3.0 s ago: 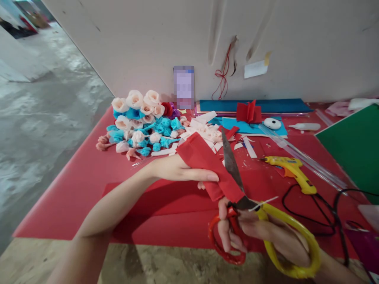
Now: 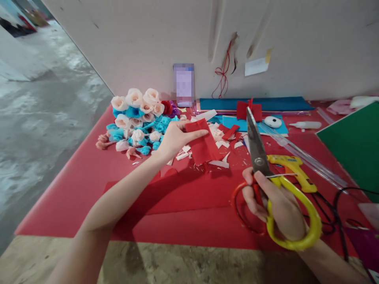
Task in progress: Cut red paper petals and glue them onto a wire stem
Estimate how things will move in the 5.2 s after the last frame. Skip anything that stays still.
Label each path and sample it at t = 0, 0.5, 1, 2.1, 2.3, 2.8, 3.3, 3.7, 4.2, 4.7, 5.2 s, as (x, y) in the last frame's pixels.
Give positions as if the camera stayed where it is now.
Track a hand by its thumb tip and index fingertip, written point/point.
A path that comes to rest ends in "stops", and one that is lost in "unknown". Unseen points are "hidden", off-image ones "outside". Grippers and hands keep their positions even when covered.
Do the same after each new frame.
scissors with yellow and red handles: (264, 174) (246, 181) (232, 190) (259, 209) stops
folded red paper piece: (203, 142) (193, 134) (189, 126) (237, 179) (238, 181) (239, 182) (239, 184) (239, 184) (240, 182) (248, 190) (243, 189)
left hand: (207, 133)/(203, 132) (190, 126)/(186, 135) (185, 114)/(181, 125) (234, 177)/(219, 189) (234, 179)/(220, 191) (235, 180)/(220, 192) (235, 182)/(220, 193) (235, 182)/(220, 194) (236, 180)/(223, 193) (228, 175)/(235, 184) (226, 171)/(233, 171)
right hand: (252, 170)/(247, 184) (231, 181)/(235, 186) (243, 191)/(230, 182) (242, 179)/(243, 180) (264, 161)/(254, 177) (245, 177)/(257, 194) (241, 182)/(249, 194) (247, 177)/(263, 203) (249, 180)/(250, 192) (261, 182)/(248, 184) (263, 183)/(249, 192)

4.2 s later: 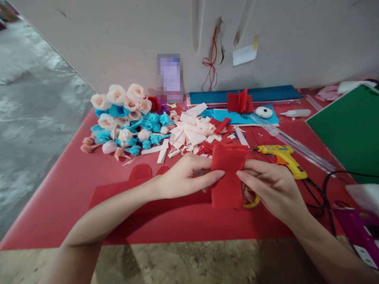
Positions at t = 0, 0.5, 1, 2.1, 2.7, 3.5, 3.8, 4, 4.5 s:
scissors with yellow and red handles: (249, 201) (249, 201) (249, 201) (249, 201) (249, 201) (249, 201) (249, 201) (249, 201) (224, 185)
folded red paper piece: (228, 176) (235, 183) (231, 183) (227, 179) (231, 184) (223, 181) (222, 173) (220, 175) (208, 148)
left hand: (223, 174)/(212, 188) (215, 169)/(222, 178) (213, 165)/(220, 165) (211, 174)/(218, 184) (216, 190)/(226, 201) (220, 192)/(201, 193) (220, 175)/(204, 187) (216, 179)/(197, 189) (206, 152)/(194, 172)
right hand: (238, 172)/(239, 184) (249, 174)/(235, 177) (251, 175)/(236, 185) (246, 172)/(234, 181) (233, 175)/(232, 180) (225, 176)/(225, 180) (225, 179)/(235, 196) (234, 171)/(241, 192) (243, 190)/(225, 173)

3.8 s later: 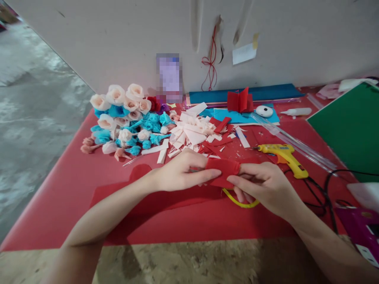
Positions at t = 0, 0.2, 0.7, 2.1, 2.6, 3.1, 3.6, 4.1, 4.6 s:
scissors with yellow and red handles: (235, 197) (235, 197) (225, 185) (226, 177) (225, 178) (224, 180) (222, 172) (231, 164) (227, 175)
folded red paper piece: (222, 173) (220, 175) (208, 148) (199, 133) (200, 134) (202, 139) (204, 142) (199, 140) (195, 142)
left hand: (220, 175)/(204, 187) (216, 179)/(198, 189) (206, 152)/(194, 172) (200, 137)/(192, 157) (201, 136)/(197, 158) (203, 140)/(195, 161) (208, 144)/(200, 161) (204, 141)/(197, 159) (202, 145)/(191, 161)
right hand: (225, 179)/(236, 196) (234, 171)/(242, 191) (243, 190)/(225, 172) (216, 174)/(210, 173) (214, 174)/(212, 175) (211, 181)/(207, 181) (211, 168)/(211, 172) (219, 173)/(213, 170) (217, 178)/(211, 172)

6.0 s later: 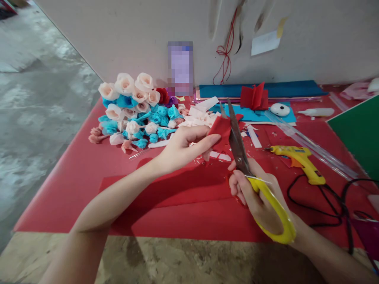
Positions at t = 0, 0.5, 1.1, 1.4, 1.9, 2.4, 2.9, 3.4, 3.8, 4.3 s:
scissors with yellow and red handles: (247, 175) (250, 155) (271, 150) (273, 153) (281, 156) (282, 157) (246, 185) (242, 186) stops
folded red paper piece: (220, 133) (216, 137) (234, 180) (238, 188) (236, 171) (233, 170) (211, 141) (211, 142) (214, 144) (216, 143)
left hand: (221, 137)/(205, 157) (216, 139)/(205, 155) (234, 157)/(229, 184) (239, 184)/(239, 197) (241, 182)/(227, 181) (240, 180)/(223, 191) (222, 146)/(208, 167) (223, 150)/(208, 169) (225, 151)/(209, 171) (227, 151)/(220, 172)
right hand: (233, 172)/(230, 173) (236, 154)/(237, 166) (240, 173)/(245, 166) (242, 176)/(247, 155) (242, 171)/(250, 155) (253, 159)/(248, 160) (230, 185)/(224, 179) (228, 184)/(224, 185) (227, 181)/(222, 182) (228, 185)/(224, 187)

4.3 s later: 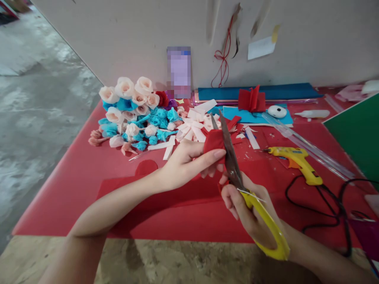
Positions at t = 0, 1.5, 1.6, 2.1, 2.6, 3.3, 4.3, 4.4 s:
scissors with yellow and red handles: (240, 188) (237, 187) (237, 187) (237, 187) (239, 189) (242, 184) (251, 167) (251, 167)
folded red paper piece: (214, 145) (214, 144) (216, 146) (217, 150) (219, 152) (219, 142) (221, 170) (222, 174)
left hand: (224, 152)/(218, 173) (222, 149)/(212, 170) (224, 153)/(214, 173) (226, 159)/(215, 178) (228, 160)/(215, 181) (223, 148)/(213, 169) (222, 177)/(208, 188) (224, 185)/(208, 191)
right hand: (226, 186)/(222, 188) (221, 190)/(215, 188) (222, 189)/(216, 190) (224, 185)/(219, 196) (226, 188)/(220, 194) (229, 182)/(224, 182) (229, 173)/(234, 183) (230, 172)/(239, 186)

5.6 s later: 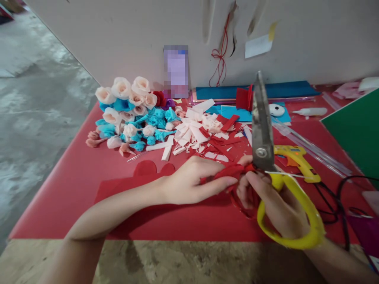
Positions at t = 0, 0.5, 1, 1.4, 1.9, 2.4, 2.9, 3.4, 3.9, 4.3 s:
scissors with yellow and red handles: (266, 170) (237, 191) (239, 192) (237, 191) (236, 191) (236, 191) (239, 190) (241, 189) (243, 184) (239, 184)
folded red paper piece: (230, 173) (209, 148) (213, 155) (213, 154) (211, 155) (212, 156) (217, 155) (216, 152) (211, 148) (207, 143)
left hand: (235, 181)/(221, 194) (215, 153)/(207, 173) (220, 163)/(212, 183) (219, 163)/(213, 181) (218, 162)/(212, 181) (219, 164)/(215, 180) (224, 161)/(216, 179) (222, 155)/(213, 177) (214, 150)/(201, 171) (210, 145)/(201, 166)
right hand: (245, 171)/(234, 176) (223, 192)/(216, 193) (226, 190)/(215, 191) (226, 188)/(216, 188) (223, 189)/(214, 186) (222, 189)/(217, 193) (225, 189)/(220, 195) (226, 189)/(225, 197) (228, 180)/(223, 185) (226, 189)/(219, 179)

